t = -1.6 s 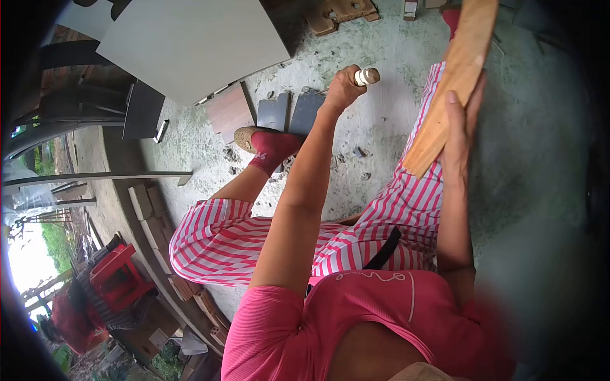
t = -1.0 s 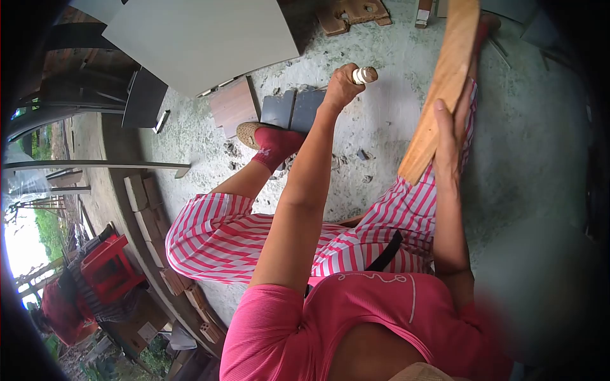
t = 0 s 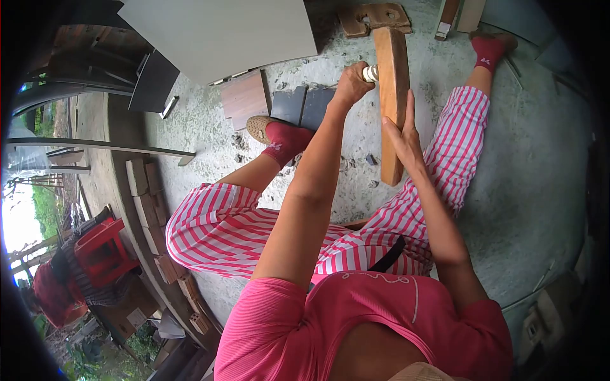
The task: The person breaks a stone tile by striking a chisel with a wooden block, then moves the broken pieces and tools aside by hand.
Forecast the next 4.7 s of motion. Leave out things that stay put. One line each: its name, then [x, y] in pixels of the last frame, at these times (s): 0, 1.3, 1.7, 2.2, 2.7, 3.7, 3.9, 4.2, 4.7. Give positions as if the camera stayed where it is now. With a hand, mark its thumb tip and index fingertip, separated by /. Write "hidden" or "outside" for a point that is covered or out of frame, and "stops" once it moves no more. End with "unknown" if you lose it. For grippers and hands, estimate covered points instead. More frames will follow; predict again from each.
long wooden block: [393, 105] hidden hidden [396, 129] [380, 124] [311, 109] [262, 143] [255, 152] [327, 114]
wooden-handled chisel: [359, 79] [284, 88] [316, 85] [299, 102] [303, 111] [306, 115] [304, 115] [302, 116] [297, 117]
dark gray stone tile: [317, 109] [322, 120] [331, 125] [333, 134] [322, 142] stops
left hand: [373, 84]/[368, 72] [283, 74]/[276, 80] [327, 74]/[316, 75] [297, 88]/[286, 92] [300, 100]/[292, 106] [313, 102]/[305, 103] [309, 108]/[306, 107] [308, 114]/[306, 111] [302, 104]/[295, 108]

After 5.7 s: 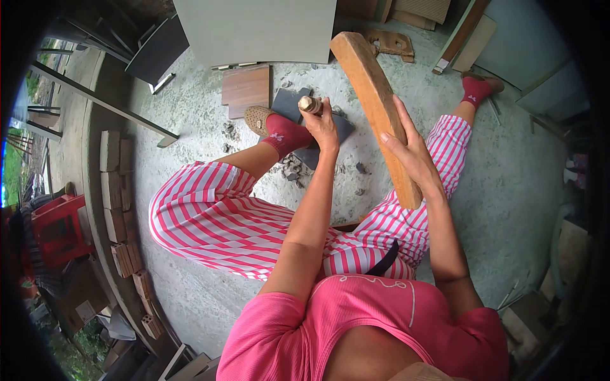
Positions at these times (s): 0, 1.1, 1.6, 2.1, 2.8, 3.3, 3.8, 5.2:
long wooden block: [383, 114] [360, 73] [365, 73] [394, 120] [393, 152] [392, 152] [388, 153] [387, 151]
wooden-handled chisel: [316, 109] [337, 105] [338, 106] [337, 106] [331, 132] [327, 133] [353, 143] [352, 126]
left hand: [326, 99]/[315, 100] [349, 101]/[335, 94] [350, 103]/[337, 96] [352, 109]/[342, 100] [334, 135]/[323, 127] [329, 134]/[317, 127] [360, 147]/[355, 132] [367, 125]/[354, 120]
right hand: [383, 135]/[398, 97] [375, 117]/[386, 59] [369, 116]/[377, 65] [399, 126]/[402, 104] [398, 150]/[395, 142] [395, 148]/[395, 139] [393, 147]/[396, 139] [389, 147]/[395, 140]

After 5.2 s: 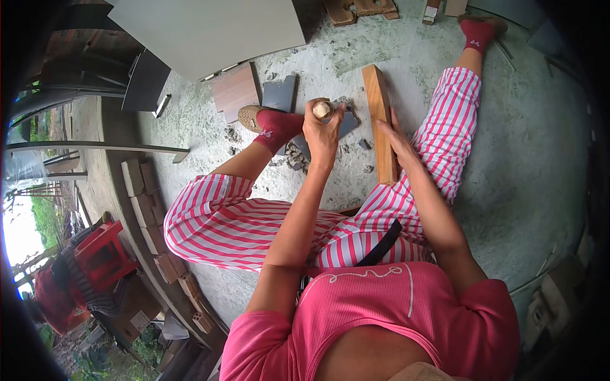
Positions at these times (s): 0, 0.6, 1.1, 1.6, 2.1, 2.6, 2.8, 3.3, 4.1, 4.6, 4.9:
long wooden block: [381, 124] [385, 126] [381, 105] [339, 132] [375, 122] [384, 116] [391, 96] [350, 113] [383, 116] [398, 120] [404, 122]
wooden-handled chisel: [326, 110] [314, 95] [320, 90] [309, 101] [299, 110] [330, 97] [335, 86] [335, 90] [336, 97] [367, 142] [354, 123]
left hand: [342, 105]/[327, 104] [318, 82]/[308, 83] [331, 77]/[320, 80] [331, 94]/[323, 87] [295, 98]/[292, 102] [344, 91]/[331, 91] [352, 84]/[337, 82] [349, 87]/[337, 80] [352, 95]/[339, 93] [376, 155]/[377, 141] [366, 128]/[357, 117]
right hand: [380, 121]/[390, 109] [380, 120]/[389, 107] [378, 116]/[394, 83] [362, 145]/[358, 92] [387, 124]/[396, 100] [395, 116]/[403, 96] [404, 104]/[414, 71] [368, 127]/[370, 75] [387, 114]/[392, 89] unknown

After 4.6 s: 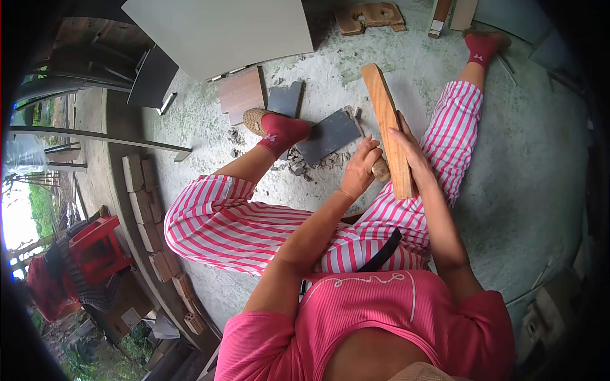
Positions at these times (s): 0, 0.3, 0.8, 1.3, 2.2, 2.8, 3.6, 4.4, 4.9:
long wooden block: [401, 130] [406, 134] [398, 133] [396, 153] [371, 200] [366, 200] [358, 190] [358, 190] [364, 197]
wooden-handled chisel: [370, 150] [359, 131] [340, 118] [307, 125] [280, 133] [261, 134] [249, 122] [252, 125] [265, 125]
dark gray stone tile: [327, 136] [327, 136] [327, 136] [327, 136] [327, 136] [327, 136] [318, 143] [326, 110] [336, 115]
left hand: [378, 164]/[380, 150] [370, 137]/[362, 126] [343, 112]/[339, 110] [313, 107]/[305, 111] [275, 108]/[271, 111] [261, 111]/[257, 115] [247, 104]/[249, 109] [250, 104]/[249, 111] [266, 106]/[262, 112]

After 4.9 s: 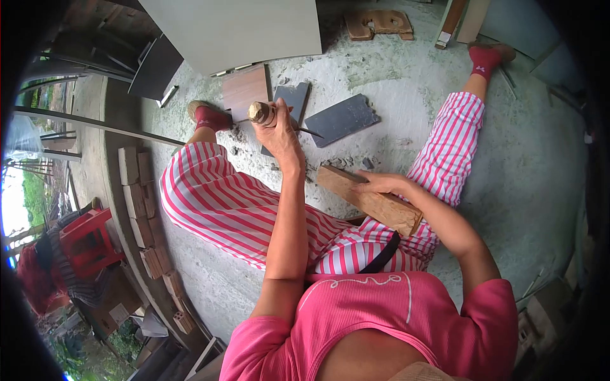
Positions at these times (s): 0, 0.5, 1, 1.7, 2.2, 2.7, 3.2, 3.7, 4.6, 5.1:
long wooden block: [369, 199] [381, 205] [411, 182] [438, 171] [446, 152] [443, 149] [499, 80] [509, 79] [447, 112] [459, 159]
wooden-handled chisel: [277, 120] [302, 139] [350, 99] [366, 81] [379, 77] [383, 81] [392, 92] [389, 92] [378, 89] [373, 87]
left hand: [280, 101]/[275, 107] [311, 112]/[300, 119] [370, 83]/[355, 85] [380, 72]/[368, 67] [396, 72]/[386, 70] [398, 80]/[390, 76] [405, 94]/[397, 87] [402, 96]/[394, 84] [392, 92]/[386, 84] [387, 87]/[380, 83]
right hand: [354, 191]/[357, 170] [359, 184]/[356, 164] [409, 155]/[415, 138] [445, 169]/[428, 164] [452, 154]/[433, 150] [441, 151]/[429, 147] [467, 108]/[497, 79] [480, 93]/[511, 68] [433, 126]/[445, 96] [465, 185]/[433, 183]

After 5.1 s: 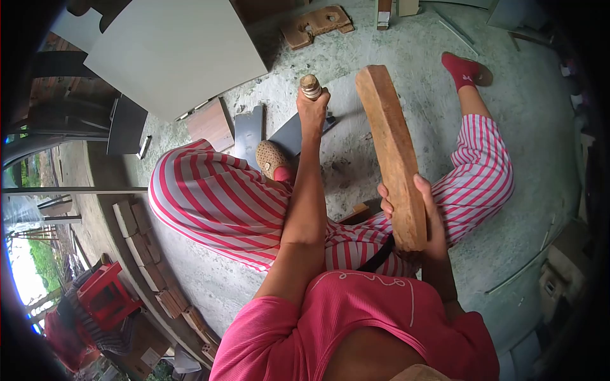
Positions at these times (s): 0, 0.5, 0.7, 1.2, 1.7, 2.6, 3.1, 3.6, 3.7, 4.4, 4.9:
long wooden block: [395, 154] [388, 161] [385, 162] [408, 129] [406, 86] [348, 65] [405, 64] [393, 86] [394, 87] [353, 92] [350, 82]
wooden-handled chisel: [313, 96] [324, 88] [329, 84] [329, 83] [328, 81] [321, 85] [321, 76] [326, 88] stops
left hand: [326, 91]/[319, 90] [339, 87]/[332, 81] [343, 85]/[337, 76] [342, 83]/[335, 77] [341, 82]/[335, 76] [335, 84]/[330, 81] [337, 76]/[330, 73] [339, 88]/[332, 83] stops
right hand: [422, 173]/[389, 179] [412, 174]/[382, 182] [406, 175]/[379, 184] [428, 143]/[397, 148] [420, 100]/[406, 76] [352, 84]/[370, 44] [396, 57]/[396, 15] [402, 105]/[406, 78] [403, 106]/[407, 79] [358, 99]/[374, 61] [353, 96]/[370, 56]

